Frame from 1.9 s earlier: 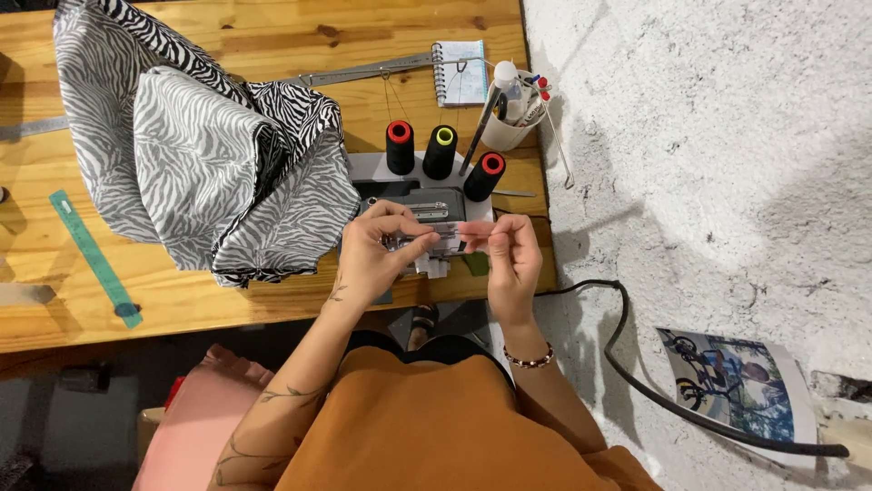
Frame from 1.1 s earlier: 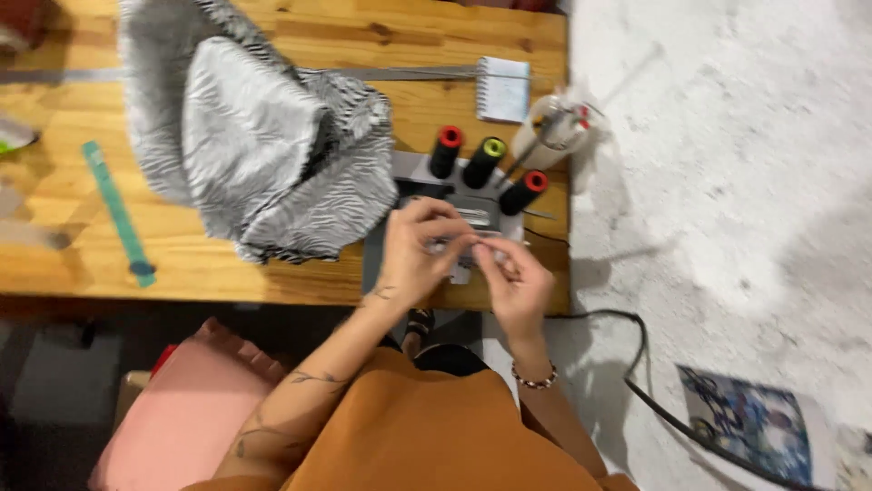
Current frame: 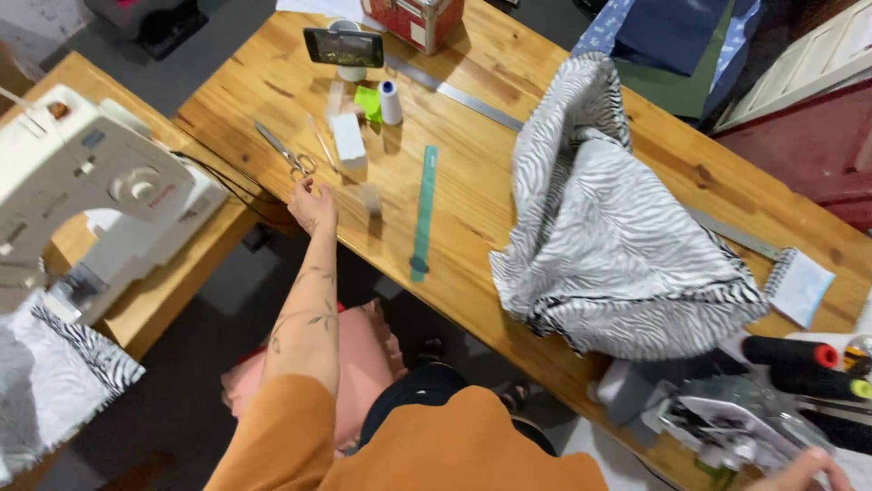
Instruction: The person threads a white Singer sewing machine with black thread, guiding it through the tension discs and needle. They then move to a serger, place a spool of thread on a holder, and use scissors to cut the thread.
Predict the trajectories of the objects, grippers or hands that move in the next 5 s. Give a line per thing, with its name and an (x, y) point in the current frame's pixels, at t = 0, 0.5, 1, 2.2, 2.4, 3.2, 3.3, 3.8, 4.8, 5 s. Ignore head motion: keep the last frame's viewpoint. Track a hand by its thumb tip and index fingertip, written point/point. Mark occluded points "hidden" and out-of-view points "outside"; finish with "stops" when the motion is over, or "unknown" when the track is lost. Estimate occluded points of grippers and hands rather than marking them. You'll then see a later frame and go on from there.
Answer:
metal scissors: (287, 154) (289, 148) (255, 151) outside outside outside outside outside outside outside
strand of black thread: hidden hidden hidden hidden hidden (812, 470) (823, 479) outside outside outside
left hand: (321, 186)/(311, 183) (312, 156)/(300, 160) (282, 165)/(276, 167) outside outside (804, 467)/(807, 475) (814, 477)/(816, 486) outside outside outside

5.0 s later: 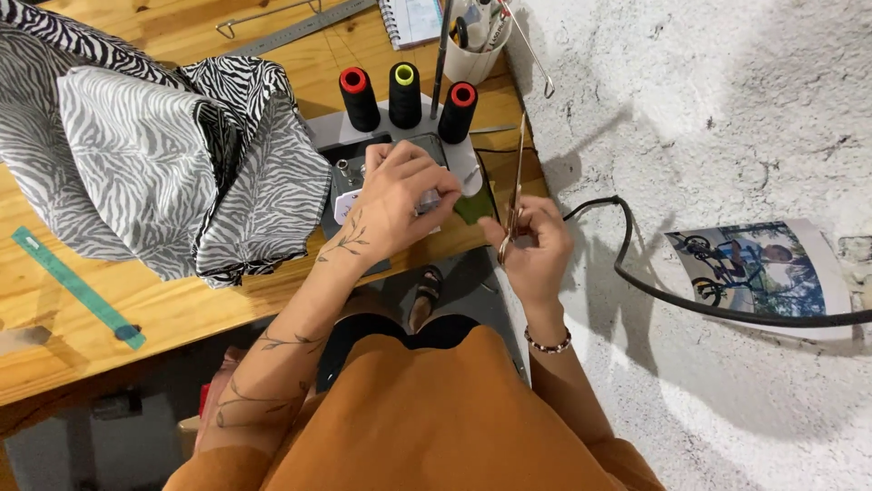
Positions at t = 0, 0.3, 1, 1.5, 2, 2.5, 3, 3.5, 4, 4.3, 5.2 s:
metal scissors: (516, 198) (480, 264) (461, 237) (461, 234) (519, 191) (504, 168) (502, 181) stops
strand of black thread: (466, 199) (457, 171) (460, 175) (462, 175) (453, 169) (450, 174) (452, 183) (455, 182) (460, 182) (455, 179) (438, 195)
left hand: (455, 195)/(453, 195) (449, 170)/(450, 174) (452, 177)/(451, 179) (452, 177)/(454, 178) (443, 173)/(447, 174) (438, 176)/(443, 174) (439, 179)/(446, 180) (442, 181)/(446, 182) (445, 174)/(453, 177) (444, 175)/(446, 177) (421, 197)/(426, 190)
right hand: (483, 220)/(512, 240) (496, 332)/(468, 314) (447, 279)/(451, 285) (436, 273)/(454, 284) (500, 220)/(511, 229) (501, 211)/(505, 190) (474, 210)/(473, 208) (504, 234)/(508, 233) (565, 298)/(570, 288) (517, 241)/(531, 230) (503, 156)/(501, 152)

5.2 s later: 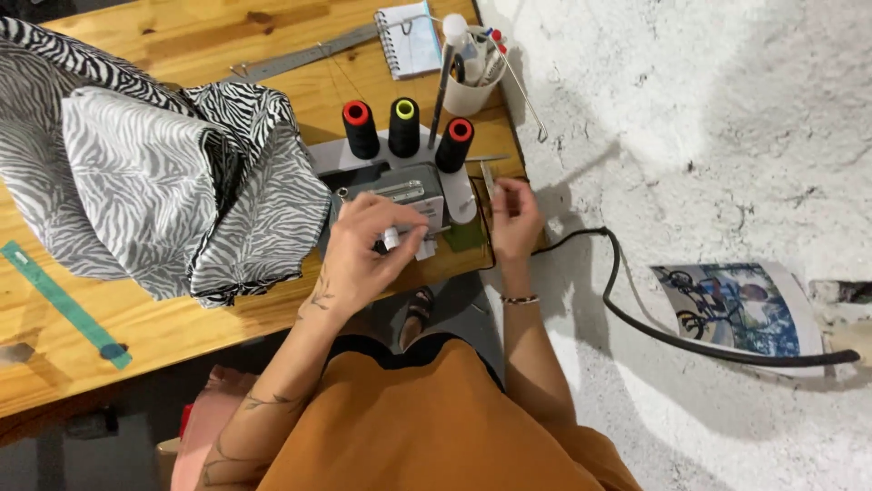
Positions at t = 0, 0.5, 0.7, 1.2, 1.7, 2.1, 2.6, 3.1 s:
left hand: (421, 230)/(427, 224) (245, 154)/(248, 145) (257, 68)/(253, 58) (404, 113)/(409, 87) (395, 113)/(415, 97) (394, 119)/(410, 94) (400, 118)/(415, 94) (392, 111)/(410, 90)
right hand: (498, 187)/(496, 183) (422, 59)/(414, 45) (408, 85)/(385, 64) (418, 72)/(411, 70) (447, 82)/(443, 86) (450, 79)/(446, 84) (446, 82)/(441, 82) (431, 88)/(427, 87)

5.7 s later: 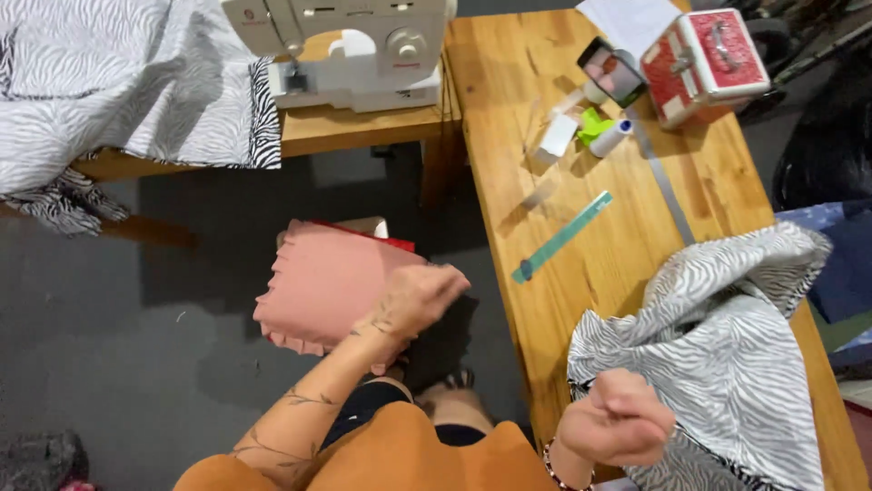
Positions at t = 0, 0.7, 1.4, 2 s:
left hand: (466, 284)/(457, 286) (371, 258)/(375, 254) (416, 177)/(418, 177) outside
right hand: (659, 432)/(618, 404) (646, 244)/(615, 256) (536, 164)/(526, 170) outside

